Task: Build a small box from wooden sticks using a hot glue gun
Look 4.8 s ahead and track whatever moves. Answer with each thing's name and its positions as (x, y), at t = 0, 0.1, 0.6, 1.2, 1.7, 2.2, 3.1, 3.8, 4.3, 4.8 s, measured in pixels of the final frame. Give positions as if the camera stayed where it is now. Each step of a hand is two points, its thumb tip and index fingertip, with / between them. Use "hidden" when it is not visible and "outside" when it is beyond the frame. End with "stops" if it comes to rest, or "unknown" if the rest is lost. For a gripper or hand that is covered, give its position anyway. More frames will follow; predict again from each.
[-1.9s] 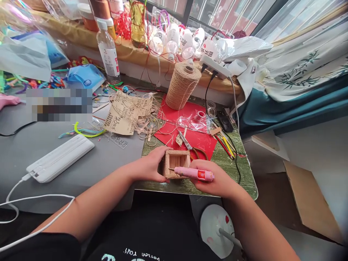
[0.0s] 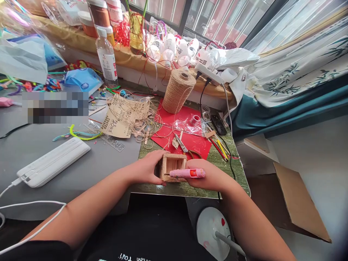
pink hot glue gun: (189, 174) (189, 174) (190, 173) (188, 172) (188, 168) (187, 165) (188, 161) (187, 162) (185, 160) (186, 157)
right hand: (187, 178)/(186, 181) (187, 178)/(185, 181) (189, 176)/(192, 180) (184, 176)/(190, 180) (183, 173)/(175, 174) (185, 169)/(173, 170) (186, 166)/(184, 168) (185, 167)/(182, 170) (185, 164)/(190, 166) (186, 162)/(190, 164)

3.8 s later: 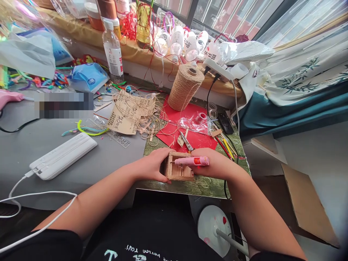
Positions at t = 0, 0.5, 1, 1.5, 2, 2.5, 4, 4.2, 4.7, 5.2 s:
pink hot glue gun: (193, 161) (192, 158) (193, 156) (219, 151) (233, 158) (233, 161) (223, 157) stops
strand of jute twine: hidden hidden hidden hidden (170, 139) (174, 142) (172, 150) stops
left hand: (171, 184)/(178, 156) (170, 184)/(178, 156) (170, 184)/(178, 157) (167, 188)/(175, 148) (162, 143)/(167, 138) (162, 145)/(169, 138) (180, 137)/(184, 136) (178, 138)/(182, 138) stops
right hand: (191, 166)/(187, 169) (191, 162)/(196, 165) (192, 160)/(197, 163) (209, 157)/(205, 146) (224, 158)/(223, 153) (237, 162)/(245, 159) (175, 178)/(168, 174) (175, 177)/(172, 171) (172, 180)/(169, 173) (172, 181)/(168, 175)

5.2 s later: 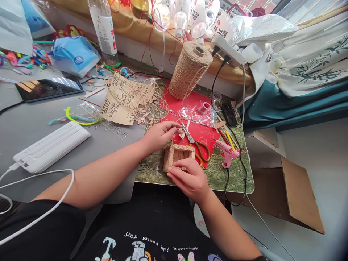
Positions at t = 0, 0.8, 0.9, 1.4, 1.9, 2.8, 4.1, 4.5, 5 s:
left hand: (178, 129)/(182, 128) (176, 128)/(180, 127) (176, 128)/(180, 127) (177, 129)/(180, 126) (178, 128)/(179, 123) (181, 129)/(182, 120) (177, 135)/(175, 127) (175, 151)/(182, 137) (174, 150)/(183, 138)
right hand: (173, 175)/(168, 170) (173, 175)/(170, 172) (173, 175)/(170, 171) (172, 174)/(168, 170) (172, 173)/(169, 168) (172, 173)/(171, 163) (171, 172)/(171, 158) stops

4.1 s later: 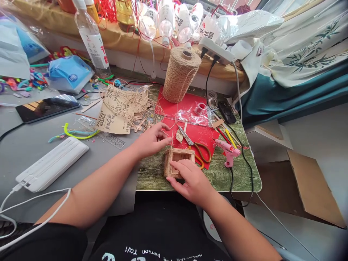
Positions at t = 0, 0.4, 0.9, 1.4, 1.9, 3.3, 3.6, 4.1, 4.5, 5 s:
orange-handled scissors: (195, 147) (195, 147) (195, 147) (195, 147) (195, 147) (200, 156) (204, 157) (203, 162) (200, 162) (197, 160)
left hand: (173, 140)/(171, 132) (172, 156)/(179, 141) (172, 155)/(179, 142) (173, 154)/(179, 142) (176, 151)/(180, 142) (170, 142)/(175, 141) (169, 142)/(176, 141) (165, 139)/(171, 138) stops
right hand: (170, 178)/(169, 164) (170, 178)/(169, 164) (171, 178)/(170, 165) (172, 177)/(170, 165) (171, 178)/(170, 165) (208, 168)/(207, 161) (209, 167)/(208, 155) (209, 174)/(210, 162) (201, 183)/(204, 159) (201, 169)/(198, 155)

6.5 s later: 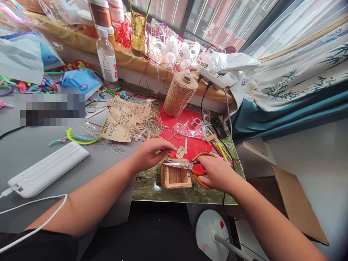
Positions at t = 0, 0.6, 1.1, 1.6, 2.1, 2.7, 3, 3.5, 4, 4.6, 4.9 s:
orange-handled scissors: (192, 167) (192, 165) (192, 165) (192, 165) (191, 165) (191, 164) (192, 165) (192, 165) (192, 164) (196, 160) (193, 160)
strand of jute twine: (168, 155) (168, 155) (168, 155) (168, 156) (167, 156) (169, 152) (169, 151) (169, 151) (161, 136) (169, 138) (169, 138)
left hand: (168, 151)/(176, 150) (168, 152)/(176, 151) (168, 152)/(176, 151) (168, 153)/(176, 152) (166, 153)/(174, 153) (167, 150)/(173, 149) (167, 150)/(173, 150) (167, 149)/(173, 149) (157, 133)/(159, 131) (173, 160)/(172, 158) (173, 156)/(173, 158)
right hand: (199, 174)/(197, 166) (198, 169)/(198, 164) (200, 165)/(198, 163) (200, 163)/(198, 164) (198, 164)/(198, 164) (192, 170)/(197, 163) (193, 170)/(196, 163) (195, 168)/(200, 166) (195, 169)/(199, 166) (194, 166)/(198, 167) (193, 167)/(197, 168)

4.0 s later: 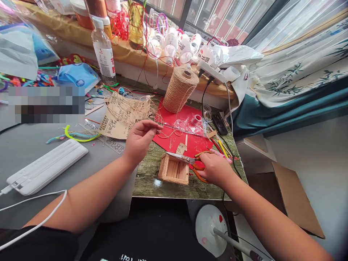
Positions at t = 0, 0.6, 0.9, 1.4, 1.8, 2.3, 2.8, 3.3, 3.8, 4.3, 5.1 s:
strand of jute twine: (162, 133) (169, 136) (169, 136) (169, 136) (169, 136) (169, 136) (169, 136) (169, 136) (169, 136) hidden hidden
left hand: (157, 130)/(159, 128) (173, 157)/(172, 155) (174, 153)/(173, 155) (173, 156)/(172, 154) (173, 160)/(173, 154) (174, 160)/(174, 155) (168, 136)/(171, 136) (175, 154)/(179, 146) (179, 157)/(184, 152) (173, 147)/(179, 137) (177, 144)/(180, 139)
right hand: (195, 166)/(199, 164) (195, 164)/(198, 164) (193, 164)/(197, 165) (195, 163)/(197, 158) (199, 166)/(195, 158) (175, 161)/(172, 162) outside (183, 178)/(178, 171) (174, 177)/(165, 173) (170, 177)/(162, 172) (182, 178)/(182, 170)

